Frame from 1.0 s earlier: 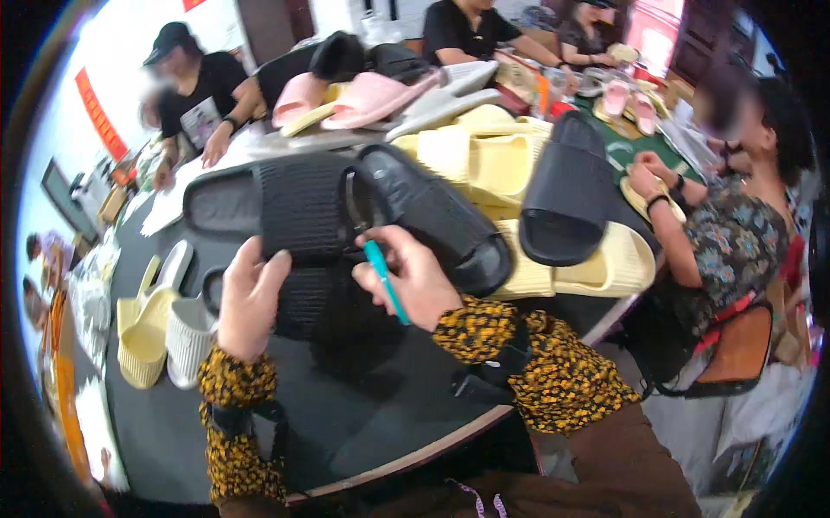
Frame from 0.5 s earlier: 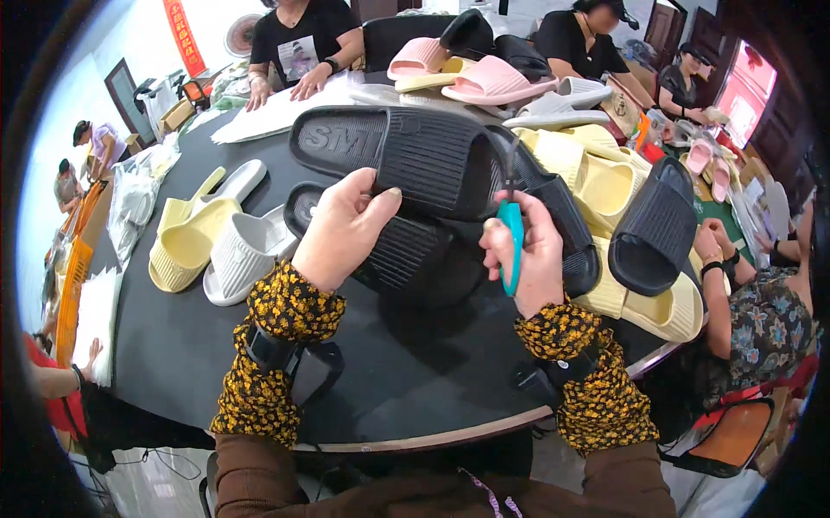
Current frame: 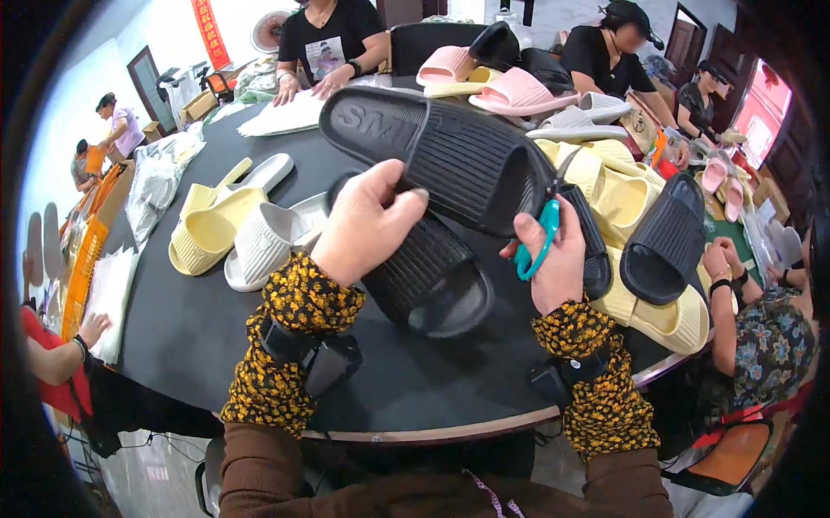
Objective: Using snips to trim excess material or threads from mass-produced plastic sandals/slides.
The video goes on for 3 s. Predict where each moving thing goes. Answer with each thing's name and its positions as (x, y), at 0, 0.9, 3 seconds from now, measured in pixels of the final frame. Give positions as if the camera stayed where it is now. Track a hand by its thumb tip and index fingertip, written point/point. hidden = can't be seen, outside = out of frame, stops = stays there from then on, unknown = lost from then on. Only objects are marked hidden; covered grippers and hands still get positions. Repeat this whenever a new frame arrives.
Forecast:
black ribbed slide sandal: (441, 155) (422, 234) (599, 130)
black ribbed slide sandal: (412, 265) (337, 296) (590, 149)
left hand: (414, 199)/(413, 192) (275, 337)/(302, 314) (517, 152)/(508, 132)
right hand: (518, 214)/(537, 193) (539, 211)/(543, 184) (522, 228)/(534, 196)

